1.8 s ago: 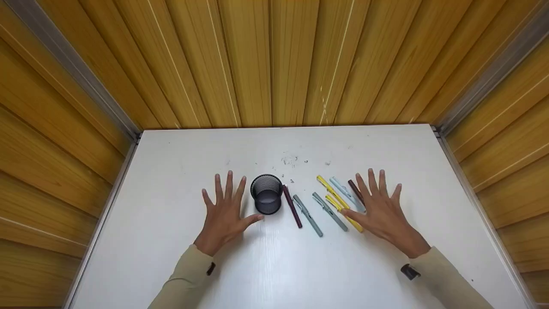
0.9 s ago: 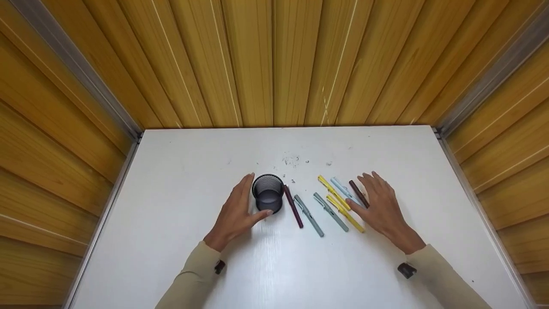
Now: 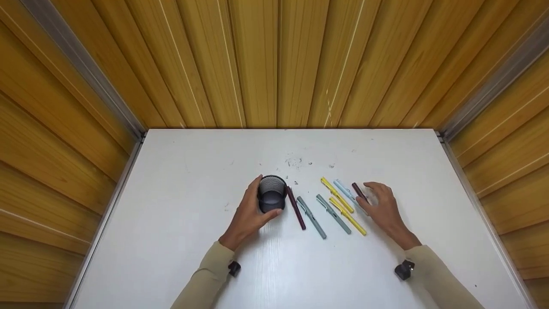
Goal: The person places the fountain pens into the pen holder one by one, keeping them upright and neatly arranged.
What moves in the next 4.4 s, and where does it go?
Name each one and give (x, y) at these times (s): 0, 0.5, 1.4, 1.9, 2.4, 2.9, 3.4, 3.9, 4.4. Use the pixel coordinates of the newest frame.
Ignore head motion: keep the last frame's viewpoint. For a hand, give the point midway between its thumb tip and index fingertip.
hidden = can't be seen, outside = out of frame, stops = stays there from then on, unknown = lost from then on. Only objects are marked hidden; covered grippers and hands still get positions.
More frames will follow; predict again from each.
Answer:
dark maroon fountain pen: (361, 195) (361, 195) (361, 195) (361, 195) (361, 194) (362, 192) (359, 188) (352, 184) (336, 180)
right hand: (365, 193) (368, 194) (366, 197) (365, 198) (365, 199) (366, 197) (364, 193) (356, 189) (340, 185)

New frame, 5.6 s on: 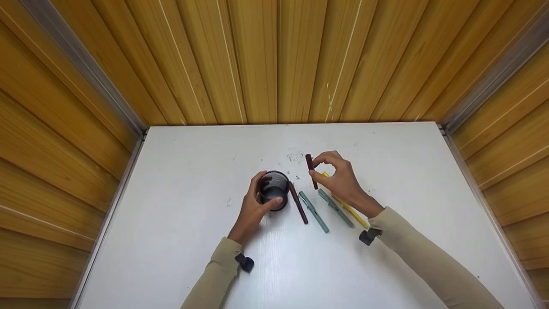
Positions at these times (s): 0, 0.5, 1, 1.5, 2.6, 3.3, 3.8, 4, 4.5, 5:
dark maroon fountain pen: (312, 172) (301, 169) (290, 169) (283, 180) (270, 185) stops
right hand: (315, 173) (304, 169) (293, 169) (287, 180) (275, 187) (274, 188) (287, 184) (293, 184) (310, 186) (328, 192)

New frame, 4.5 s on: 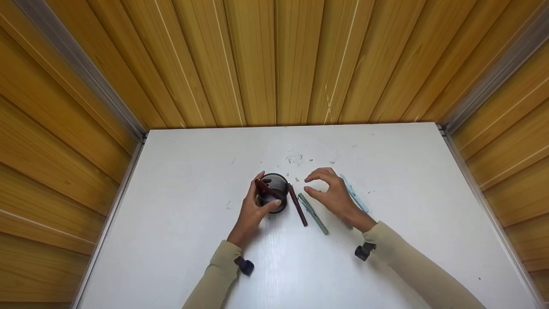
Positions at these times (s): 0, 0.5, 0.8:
right hand: (309, 188) (326, 194) (335, 196)

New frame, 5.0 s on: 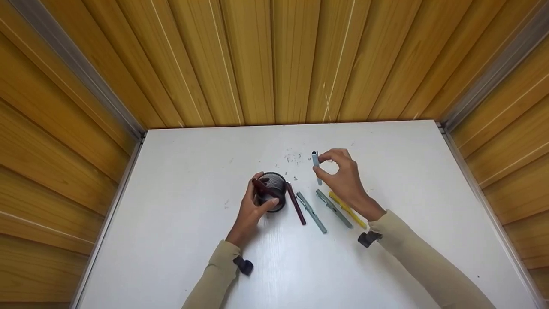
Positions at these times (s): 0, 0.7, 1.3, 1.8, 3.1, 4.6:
light blue fountain pen: (317, 168) (286, 168) (272, 173) (268, 183) (266, 186) (263, 193)
right hand: (319, 168) (288, 169) (274, 173) (271, 183) (270, 190) (293, 184)

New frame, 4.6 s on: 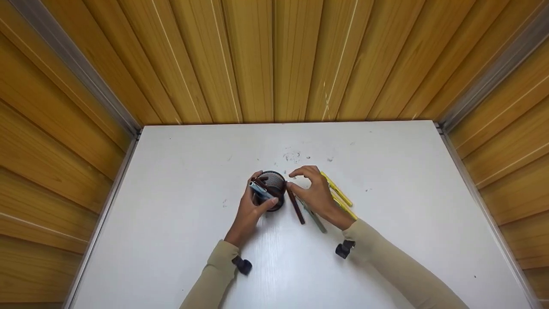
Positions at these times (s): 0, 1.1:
right hand: (293, 183) (321, 181)

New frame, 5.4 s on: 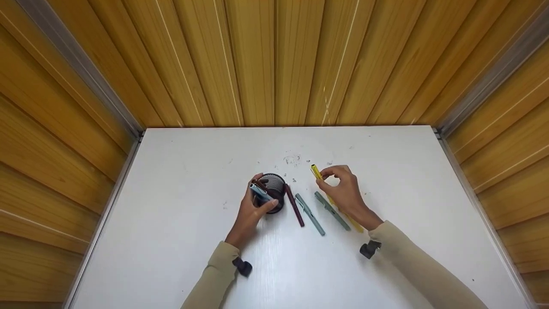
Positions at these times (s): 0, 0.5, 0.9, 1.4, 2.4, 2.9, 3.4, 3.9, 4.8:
yellow fountain pen: (320, 179) (313, 181) (310, 179) (302, 175) (285, 176) (280, 185) (279, 187) stops
right hand: (322, 181) (316, 180) (312, 179) (306, 175) (289, 175) (284, 185) (283, 188) (285, 189) (312, 186)

